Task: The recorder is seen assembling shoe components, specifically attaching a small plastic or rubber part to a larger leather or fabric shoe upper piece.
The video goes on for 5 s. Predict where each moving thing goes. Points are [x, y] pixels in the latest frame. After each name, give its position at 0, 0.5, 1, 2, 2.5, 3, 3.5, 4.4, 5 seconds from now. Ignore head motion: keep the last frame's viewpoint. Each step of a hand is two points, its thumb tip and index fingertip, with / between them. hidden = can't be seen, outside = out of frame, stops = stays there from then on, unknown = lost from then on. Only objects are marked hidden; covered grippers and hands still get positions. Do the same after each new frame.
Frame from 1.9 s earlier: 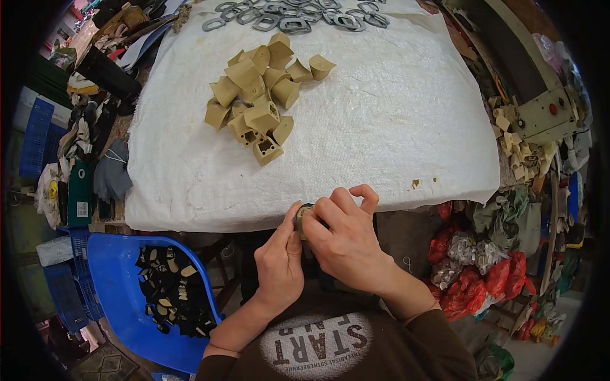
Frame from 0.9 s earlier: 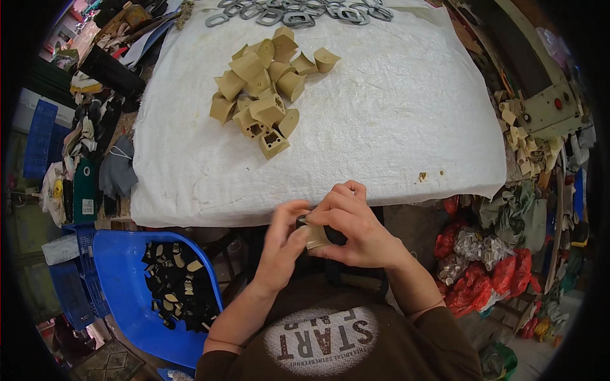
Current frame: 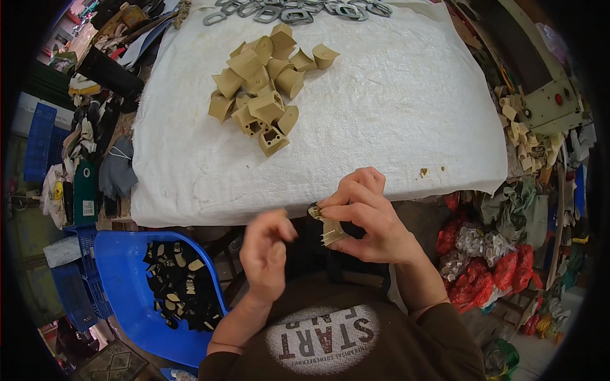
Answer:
tan plastic heel with black covering: [331, 227] [313, 234] [310, 232] [316, 233] [312, 227] [323, 232] [309, 230] [315, 234] [302, 211]
left hand: [294, 250]/[295, 221] [309, 228]/[317, 219] [321, 236]/[311, 217] [312, 227]/[315, 192] [284, 208]/[319, 198] [320, 246]/[311, 185] [306, 235]/[315, 206] [320, 248]/[323, 207] [310, 220]/[292, 182]
right hand: [333, 239]/[328, 218] [325, 259]/[312, 223] [325, 231]/[326, 225] [331, 247]/[316, 203] [328, 239]/[315, 228] [329, 254]/[313, 211] [315, 253]/[297, 215] [320, 217]/[299, 220] [322, 224]/[321, 187]

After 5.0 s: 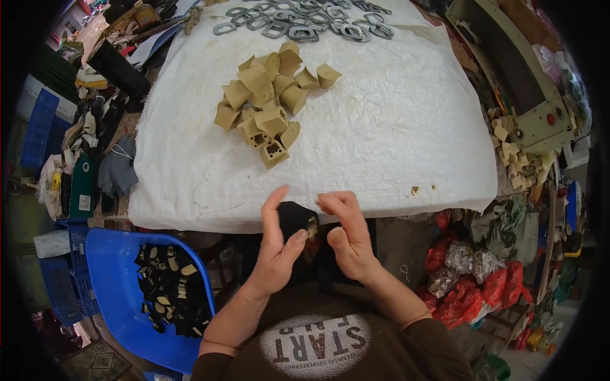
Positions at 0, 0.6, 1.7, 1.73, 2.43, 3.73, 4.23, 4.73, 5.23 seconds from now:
tan plastic heel with black covering: [297, 222] [311, 228] [317, 244] [319, 244] [301, 245] hidden hidden hidden hidden
banded bundle of dark leather pieces: [118, 168] [118, 168] [118, 168] [118, 168] [118, 168] [118, 167] [250, 199] [274, 199] [283, 191]
left hand: [305, 231]/[290, 194] [314, 233]/[311, 202] [296, 224]/[320, 214] [299, 226]/[321, 216] [282, 239]/[305, 221] [142, 181]/[118, 179] [239, 275]/[235, 267] [294, 227]/[284, 196] [280, 217]/[282, 199]
right hand: [316, 235]/[317, 200] [320, 237]/[308, 202] [336, 223]/[302, 220] [334, 224]/[303, 220] [313, 229]/[295, 221] [206, 204]/[202, 188] [269, 224]/[264, 179] [288, 230]/[294, 183] [299, 219]/[301, 176]

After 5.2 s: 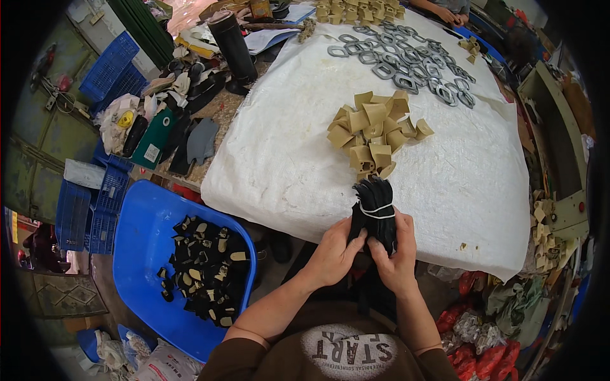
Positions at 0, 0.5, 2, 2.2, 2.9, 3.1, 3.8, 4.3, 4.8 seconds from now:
banded bundle of dark leather pieces: [375, 214] [398, 206] [367, 217] [366, 216] [432, 183] [379, 182] [332, 177] [268, 152] [227, 134]
loose stack of grey leather pieces: hidden [342, 217] [361, 227] [361, 228] [336, 239] [302, 230] [206, 133] [241, 274] [280, 255]
small pile of grey leather pieces: [201, 140] [201, 140] [201, 140] [201, 140] [201, 140] [201, 140] [227, 205] [257, 263] [302, 243]
left hand: [365, 234]/[365, 221] [339, 219]/[352, 207] [363, 237]/[367, 222] [362, 234]/[363, 217] [323, 258]/[336, 237] [288, 242]/[300, 214] [203, 145]/[194, 133] [226, 297]/[229, 262] [262, 278]/[264, 236]
right hand: [375, 241]/[391, 207] [390, 229]/[409, 202] [377, 242]/[389, 209] [374, 240]/[389, 204] [429, 193]/[442, 164] [379, 198]/[390, 161] [330, 197]/[340, 158] [267, 172]/[272, 136] [275, 169]/[274, 155]

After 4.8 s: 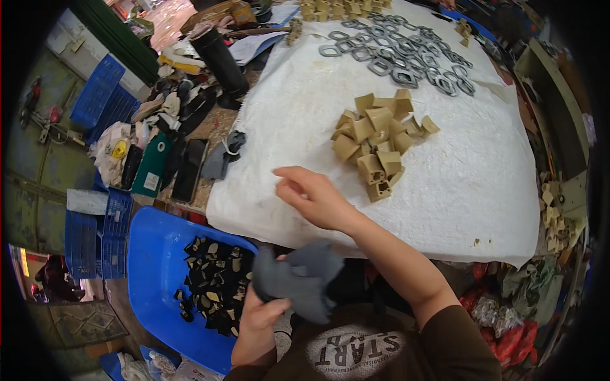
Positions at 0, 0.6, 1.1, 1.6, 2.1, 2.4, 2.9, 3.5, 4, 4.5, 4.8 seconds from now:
loose stack of grey leather pieces: [297, 279] [390, 218] [384, 232] [369, 222] stops
single grey leather piece: hidden hidden hidden hidden [421, 192] [384, 218] [372, 232] [352, 221] [366, 227] [383, 230] [382, 237]
tan plastic heel: hidden hidden hidden hidden hidden hidden hidden [404, 157] [441, 165] [439, 222] [445, 254]
tan plastic heel: [378, 190] [378, 190] [378, 190] [378, 190] [378, 190] [378, 190] [378, 190] [377, 190] [404, 190] stops
tan plastic heel: hidden hidden hidden hidden hidden hidden hidden [381, 161] [417, 164] stops
left hand: [282, 302]/[278, 259] [379, 232]/[383, 214] [351, 227]/[338, 202] [350, 249]/[359, 236] [363, 252]/[367, 231] [367, 251]/[370, 234] [377, 247]/[379, 222] [336, 224]/[360, 223] [352, 230]/[371, 222] [379, 236]/[389, 216] [377, 241]/[388, 221]
right hand: [281, 189]/[277, 172] [401, 236]/[405, 208] [389, 232]/[384, 202] [383, 222]/[384, 213] [438, 202]/[429, 199] [413, 222]/[411, 215] [405, 232]/[407, 221] [397, 166]/[409, 152] [436, 178]/[444, 156] [437, 232]/[445, 205] [429, 269]/[460, 230]

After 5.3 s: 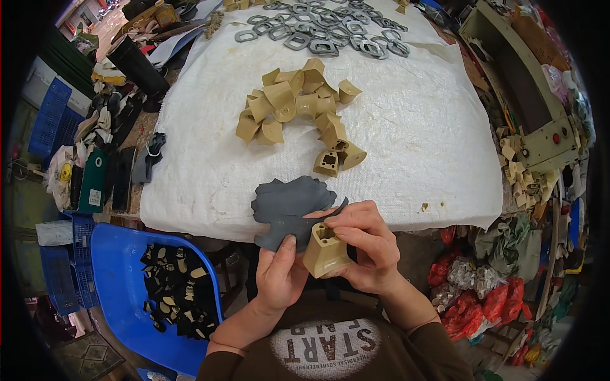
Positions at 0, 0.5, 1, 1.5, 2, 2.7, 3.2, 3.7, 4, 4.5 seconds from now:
single grey leather piece: [291, 231] [292, 235] [319, 225] [322, 234] [318, 240] [317, 249] [328, 234] [315, 240] [314, 235] [333, 243]
tan plastic heel: [326, 251] [326, 244] [331, 233] [337, 236] [332, 250] [333, 252] [311, 244] [311, 242] [305, 236] [326, 248]
left hand: [287, 237]/[306, 208] [293, 242]/[306, 209] [304, 237]/[318, 217] [311, 243]/[319, 214] [327, 252]/[336, 237] [337, 283]/[318, 266] [310, 251]/[314, 228] [320, 250]/[311, 229] [304, 241]/[304, 217] [326, 254]/[327, 219]
right hand: [322, 273]/[335, 232] [321, 258]/[335, 224] [330, 252]/[337, 224] [331, 253]/[341, 223] [326, 276]/[333, 241] [328, 275]/[330, 240] [339, 255]/[348, 227] [330, 251]/[329, 241] [331, 268]/[323, 243] [331, 263]/[323, 219]

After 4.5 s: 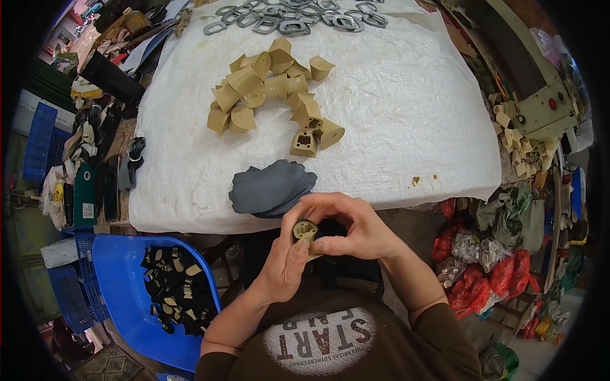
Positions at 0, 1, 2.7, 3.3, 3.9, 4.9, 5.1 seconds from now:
single grey leather piece: [315, 229] [308, 229] [300, 228] [294, 206] [304, 238] [268, 244] [194, 258]
tan plastic heel: [307, 234] [303, 233] [302, 233] [303, 207] [303, 245] [268, 252] [198, 262]
left hand: [305, 241]/[308, 204] [291, 222]/[318, 210] [298, 233]/[309, 213] [310, 237]/[283, 193] [304, 248]/[311, 212] [251, 243]/[265, 224] [196, 262]/[189, 249]
right hand: [315, 250]/[301, 204] [329, 252]/[314, 235] [311, 232]/[290, 217] [314, 220]/[308, 183] [318, 229]/[305, 213] [289, 239]/[280, 218] [288, 207]/[284, 193]

